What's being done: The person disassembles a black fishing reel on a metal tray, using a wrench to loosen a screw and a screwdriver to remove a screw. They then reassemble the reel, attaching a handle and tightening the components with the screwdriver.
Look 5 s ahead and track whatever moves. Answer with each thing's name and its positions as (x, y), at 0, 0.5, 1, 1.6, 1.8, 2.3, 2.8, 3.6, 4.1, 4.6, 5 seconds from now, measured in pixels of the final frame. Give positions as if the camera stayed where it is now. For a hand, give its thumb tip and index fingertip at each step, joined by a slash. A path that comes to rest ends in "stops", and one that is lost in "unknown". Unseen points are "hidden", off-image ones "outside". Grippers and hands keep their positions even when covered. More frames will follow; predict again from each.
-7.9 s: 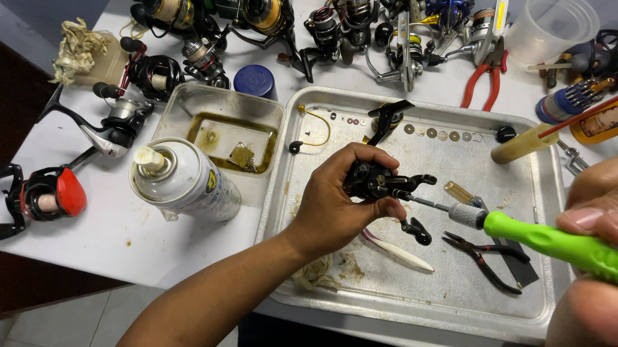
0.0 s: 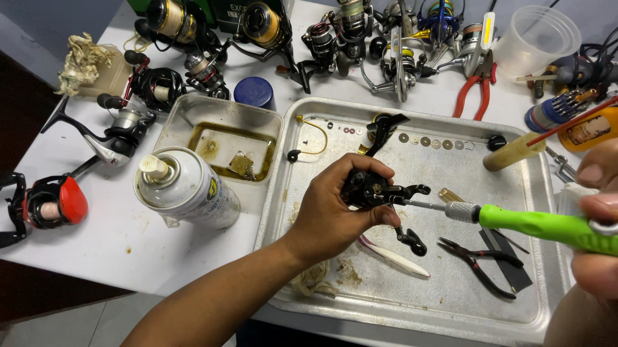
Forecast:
black fishing reel: (369, 190) (365, 185) (376, 201) (373, 195) (380, 207) (390, 233) (394, 234) (396, 237) (395, 235) (384, 223) (372, 196)
green-handled screwdriver: (507, 218) (496, 220) (489, 242) (499, 236) (564, 229) (527, 214) (535, 254) (545, 270) (526, 241) (503, 207) (491, 211)
left hand: (402, 220)/(387, 176) (401, 215)/(380, 170) (408, 229)/(388, 189) (405, 226)/(387, 180) (405, 247)/(393, 192) (397, 278)/(408, 219) (407, 283)/(416, 225) (409, 285)/(416, 227) (406, 283)/(415, 224) (401, 263)/(397, 208) (389, 221)/(379, 177)
right hand: (599, 279)/(602, 202) (558, 251)/(561, 222) (504, 260)/(499, 232) (528, 245)/(502, 234) (590, 242)/(566, 232) (545, 223)/(528, 216) (547, 282)/(534, 273) (558, 294)/(564, 252) unknown

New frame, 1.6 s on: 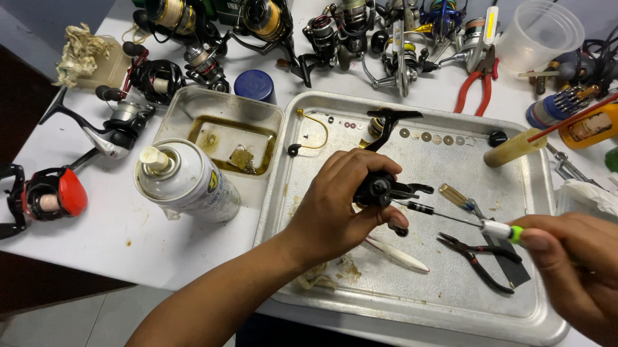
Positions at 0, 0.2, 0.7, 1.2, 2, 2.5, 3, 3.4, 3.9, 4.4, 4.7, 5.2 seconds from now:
black fishing reel: (379, 189) (386, 201) (396, 226) (400, 228) (401, 231) (401, 229) (390, 217) (378, 190) (370, 174) (365, 164) (375, 168) (403, 195)
green-handled screwdriver: (504, 231) (568, 227) (534, 213) (541, 255) (548, 270) (529, 239) (507, 204) (490, 207) (510, 211) stops
left hand: (411, 220)/(394, 174) (411, 241)/(399, 185) (403, 271)/(414, 213) (412, 276)/(421, 219) (414, 278)/(421, 221) (412, 276)/(420, 218) (406, 256)/(403, 202) (396, 215)/(385, 171) (384, 191)/(366, 156) (379, 182)/(367, 147) (375, 179)/(372, 145) (389, 184)/(411, 161)
right hand: (532, 240)/(505, 229) (594, 239)/(569, 229) (550, 219)/(532, 213) (549, 278)/(536, 269) (558, 290)/(565, 249) unknown

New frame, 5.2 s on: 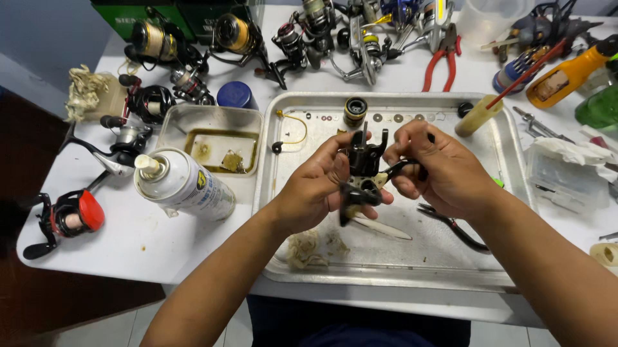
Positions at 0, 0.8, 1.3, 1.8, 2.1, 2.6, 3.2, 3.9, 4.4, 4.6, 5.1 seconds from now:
black fishing reel: (363, 166) (440, 130) (436, 140) (423, 147) (417, 157) (415, 157) (411, 142) (412, 142) (425, 140) (426, 140) (419, 138)
left hand: (342, 156)/(367, 136) (368, 190)/(370, 174) (389, 165)/(386, 158) (362, 153)/(357, 157) (377, 225)/(368, 220) (366, 165)/(364, 164) (374, 191)/(369, 186) (372, 211)/(379, 198) (343, 151)/(345, 136) (349, 148)/(350, 130) (390, 177)/(373, 104)
right hand: (420, 125)/(399, 148) (496, 132)/(485, 181) (477, 136)/(478, 182) (457, 150)/(466, 190) (444, 170)/(450, 209) (433, 177)/(444, 213) (430, 185)/(452, 213) (444, 181)/(461, 208) (449, 187)/(465, 211) (450, 188)/(465, 212) (435, 189)/(437, 222)

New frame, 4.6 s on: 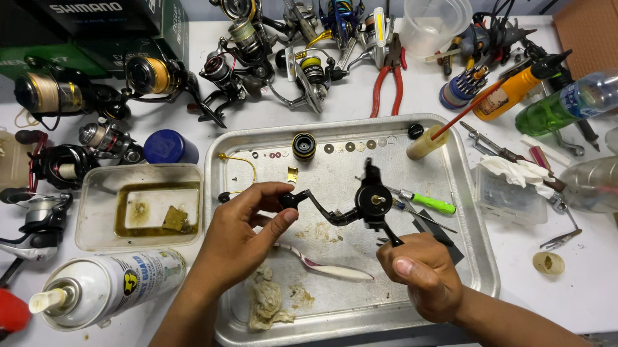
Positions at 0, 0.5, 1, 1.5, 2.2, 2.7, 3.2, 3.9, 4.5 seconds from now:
black fishing reel: (372, 203) (363, 209) (342, 238) (321, 222) (317, 221) (315, 219) (313, 220) (319, 233) (319, 229)
yellowish tube with red brush: (427, 143) (427, 143) (427, 143) (427, 143) (448, 136) (448, 136) (446, 142) stops
left hand: (293, 215)/(294, 190) (339, 245)/(309, 181) (349, 268)/(335, 203) (328, 245)/(316, 190) (325, 247)/(313, 191) (323, 246)/(308, 190) (326, 251)/(312, 190) (329, 261)/(321, 202) (327, 258)/(319, 202)
right hand: (398, 264)/(417, 281) (382, 276)/(389, 301) (346, 318)/(358, 334) (399, 223)/(420, 214) (435, 142)/(475, 99) (429, 151)/(485, 97) (450, 166)/(488, 129) (351, 245)/(349, 222) (426, 166)/(429, 164)

